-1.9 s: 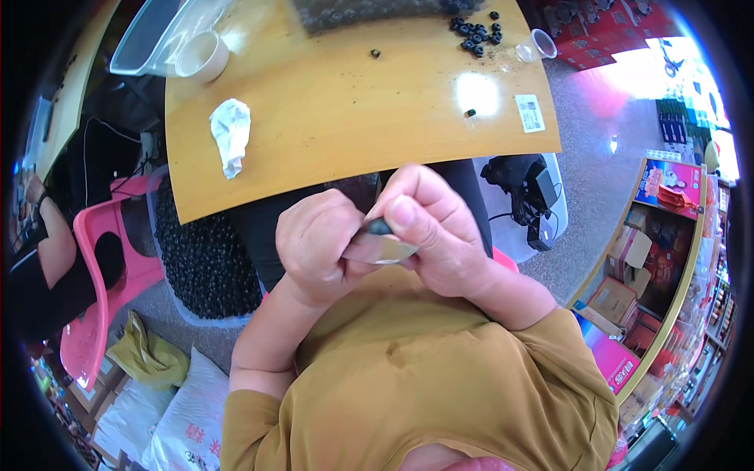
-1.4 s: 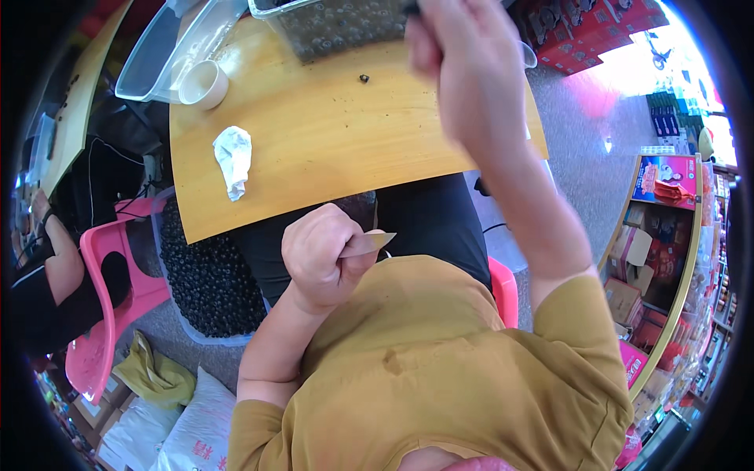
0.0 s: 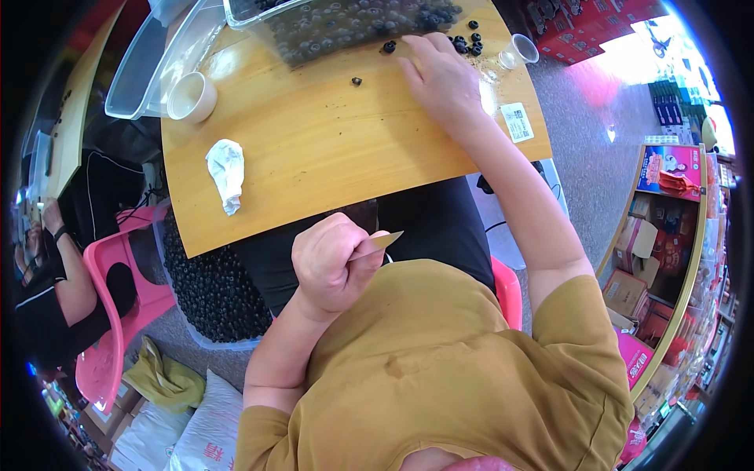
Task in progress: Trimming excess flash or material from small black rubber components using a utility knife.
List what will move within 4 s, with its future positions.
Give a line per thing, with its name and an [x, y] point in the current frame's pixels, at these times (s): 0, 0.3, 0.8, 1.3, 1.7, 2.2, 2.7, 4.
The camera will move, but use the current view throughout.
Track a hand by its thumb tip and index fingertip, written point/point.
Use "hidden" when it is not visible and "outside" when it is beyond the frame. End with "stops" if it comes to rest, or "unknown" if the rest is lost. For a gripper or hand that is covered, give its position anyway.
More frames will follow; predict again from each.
small utility knife: [371, 245] [373, 245] [329, 230] [340, 241] [370, 232] [389, 257] [380, 239] [372, 259]
black rubber component: [389, 47] [382, 48] [368, 186] [365, 236] [368, 244] [372, 246] [369, 238] [363, 254]
left hand: [392, 234]/[361, 250] [394, 237]/[361, 252] [357, 212]/[339, 232] [384, 247]/[347, 246] [400, 247]/[360, 244] [394, 250]/[359, 259] [403, 249]/[359, 255] [403, 271]/[351, 259]
right hand: [410, 60]/[412, 43] [380, 54]/[385, 43] [380, 166]/[356, 173] [379, 205]/[350, 215] [382, 208]/[367, 224] [391, 211]/[374, 230] [392, 207]/[376, 225] [380, 221]/[367, 238]

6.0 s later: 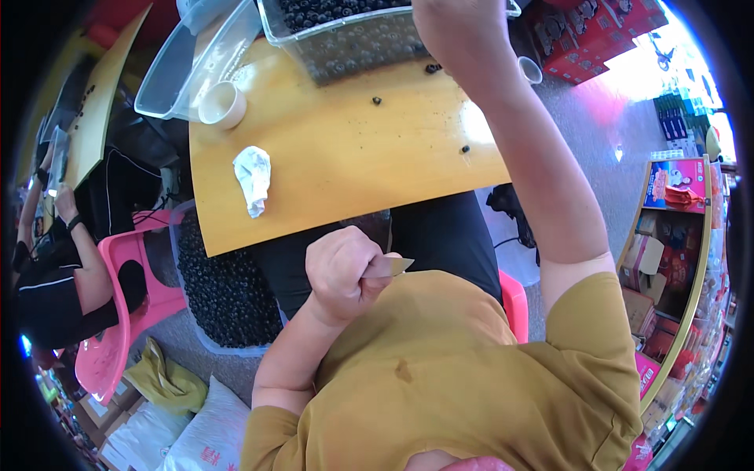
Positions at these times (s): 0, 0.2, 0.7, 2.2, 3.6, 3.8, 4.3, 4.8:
small utility knife: [384, 267] [379, 264] [373, 248] [374, 244] [389, 248] [401, 261] [384, 250] [393, 257]
black rubber component: hidden hidden [452, 66] [402, 176] [380, 240] [385, 242] [381, 238] [386, 246]
left hand: [386, 245]/[371, 257] [388, 247]/[369, 258] [393, 235]/[370, 249] [384, 232]/[364, 243] [406, 251]/[368, 255] [408, 251]/[370, 255] [415, 255]/[367, 253] [410, 259]/[368, 255]
right hand: outside outside [461, 70]/[465, 63] [409, 160]/[388, 164] [392, 206]/[396, 228] [390, 208]/[395, 227] [393, 210]/[385, 225] [395, 209]/[387, 233]

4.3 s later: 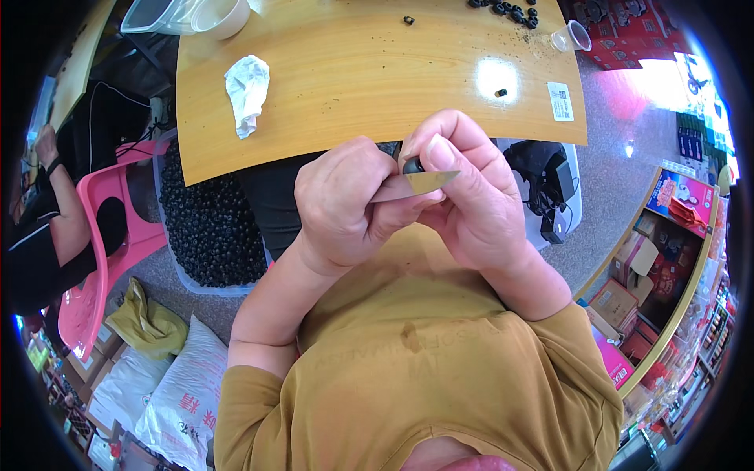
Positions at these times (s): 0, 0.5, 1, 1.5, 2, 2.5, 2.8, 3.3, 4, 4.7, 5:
small utility knife: [409, 185] [419, 195] [418, 190] [420, 208] [396, 178] [400, 175] [403, 173] [402, 166] [419, 178] [401, 162] [405, 167]
black rubber component: [413, 167] [417, 179] [414, 176] outside hidden hidden hidden hidden hidden hidden hidden
black rubber component: hidden hidden hidden hidden hidden [497, 11] [484, 18] [431, 107] [414, 155] [405, 147] [408, 151]
left hand: [449, 197]/[387, 187] [443, 201]/[387, 189] [440, 197]/[382, 191] [423, 192]/[383, 198] [412, 164]/[375, 182] unknown
right hand: [438, 133]/[419, 152] [438, 132]/[419, 163] [438, 136]/[426, 166] outside outside [497, 16]/[503, 8] [478, 20]/[485, 12] [451, 92]/[407, 101] [439, 128]/[387, 147] [426, 144]/[395, 119] [426, 154]/[399, 125]

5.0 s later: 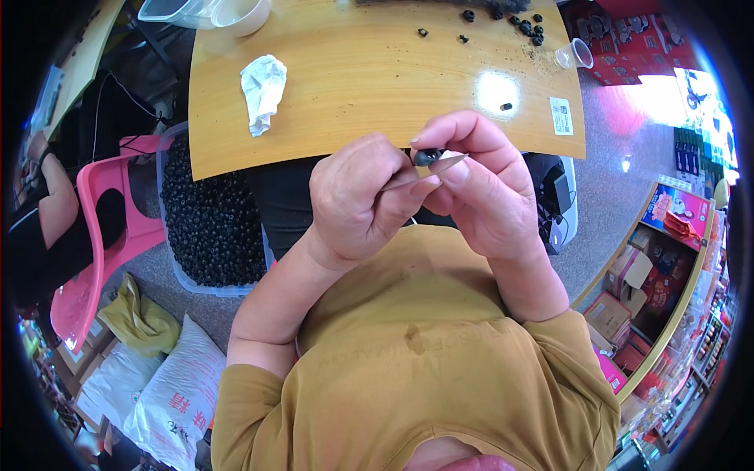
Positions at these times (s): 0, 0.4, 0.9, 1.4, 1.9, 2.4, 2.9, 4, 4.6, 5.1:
small utility knife: [421, 172] [420, 174] [421, 172] [408, 154] [412, 141] [411, 140] [424, 163] [403, 194] [365, 164] [370, 180]
black rubber component: [426, 157] [429, 159] [429, 159] [428, 142] [428, 135] [426, 135] [427, 150] [413, 163] hidden hidden
left hand: [443, 178]/[403, 178] [447, 181]/[405, 180] [447, 181]/[406, 178] [434, 155]/[415, 171] [430, 145]/[421, 165] [431, 145]/[420, 165] [440, 167]/[405, 175] [429, 173]/[389, 176] [373, 162]/[356, 175] [381, 181]/[364, 192]
right hand: [444, 160]/[418, 132] [444, 164]/[421, 138] [450, 165]/[423, 143] [449, 137]/[426, 130] [449, 125]/[427, 127] [447, 123]/[426, 125] [453, 127]/[429, 139] [437, 137]/[418, 155] unknown

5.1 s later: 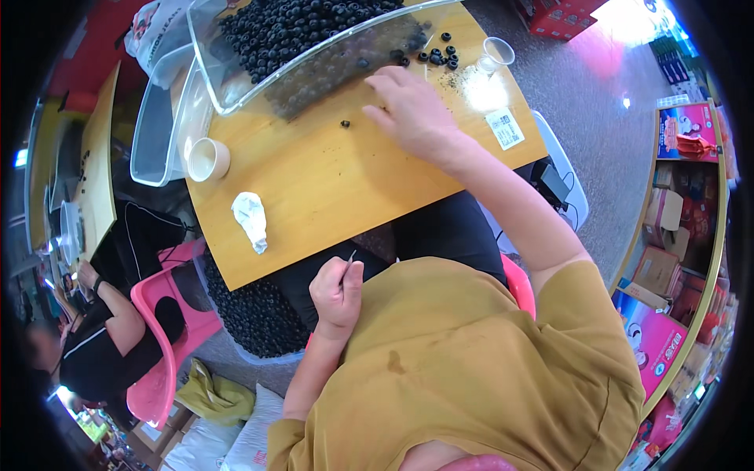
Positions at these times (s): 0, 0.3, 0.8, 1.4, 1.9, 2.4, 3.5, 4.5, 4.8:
small utility knife: [349, 263] [341, 253] [354, 244] [382, 187] [409, 217] [422, 228] [380, 266] [388, 250] [389, 250]
black rubber component: hidden hidden hidden [416, 175] [440, 196] [418, 213] hidden hidden hidden
left hand: [355, 263]/[349, 271] [352, 254]/[345, 259] [362, 235]/[355, 239] [432, 188]/[405, 197] [443, 220]/[403, 229] [434, 226]/[398, 236] [385, 257]/[372, 271] [392, 252]/[377, 265] [393, 254]/[377, 268]
right hand: [373, 106]/[373, 81] [375, 113]/[370, 90] [392, 99]/[390, 91] [436, 163]/[395, 166] [442, 149]/[431, 182] [430, 173]/[423, 200] outside [397, 62]/[409, 56] [401, 64]/[411, 56]

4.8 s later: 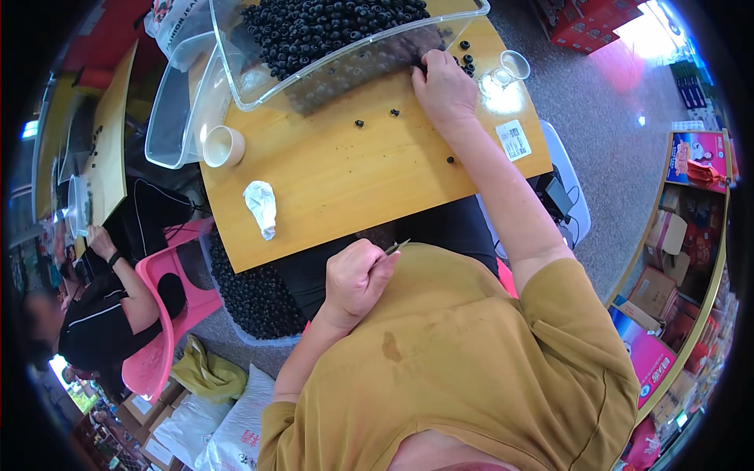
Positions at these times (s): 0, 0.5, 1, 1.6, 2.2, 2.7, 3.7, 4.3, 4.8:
small utility knife: [391, 250] [388, 250] [390, 213] [405, 249] [410, 270] [393, 255] [344, 201] [345, 202] [351, 205]
black rubber component: [423, 67] [418, 90] [401, 217] [398, 237] [395, 249] [357, 155] hidden hidden hidden
black rubber component: hidden hidden hidden hidden hidden hidden [452, 65] [450, 74] [436, 137]
left hand: [395, 253]/[378, 264] [389, 249]/[374, 262] [415, 226]/[381, 232] [426, 260]/[379, 255] [400, 249]/[369, 263] [382, 252]/[371, 263] [352, 203]/[346, 205] [354, 202]/[349, 205] [363, 206]/[360, 211]
right hand: [419, 69]/[430, 62] [418, 93]/[421, 83] [421, 209]/[399, 199] [411, 212]/[395, 231] [410, 224]/[396, 238] [355, 134]/[359, 143] [451, 71]/[458, 58] [446, 76]/[450, 68] [452, 124]/[420, 129]

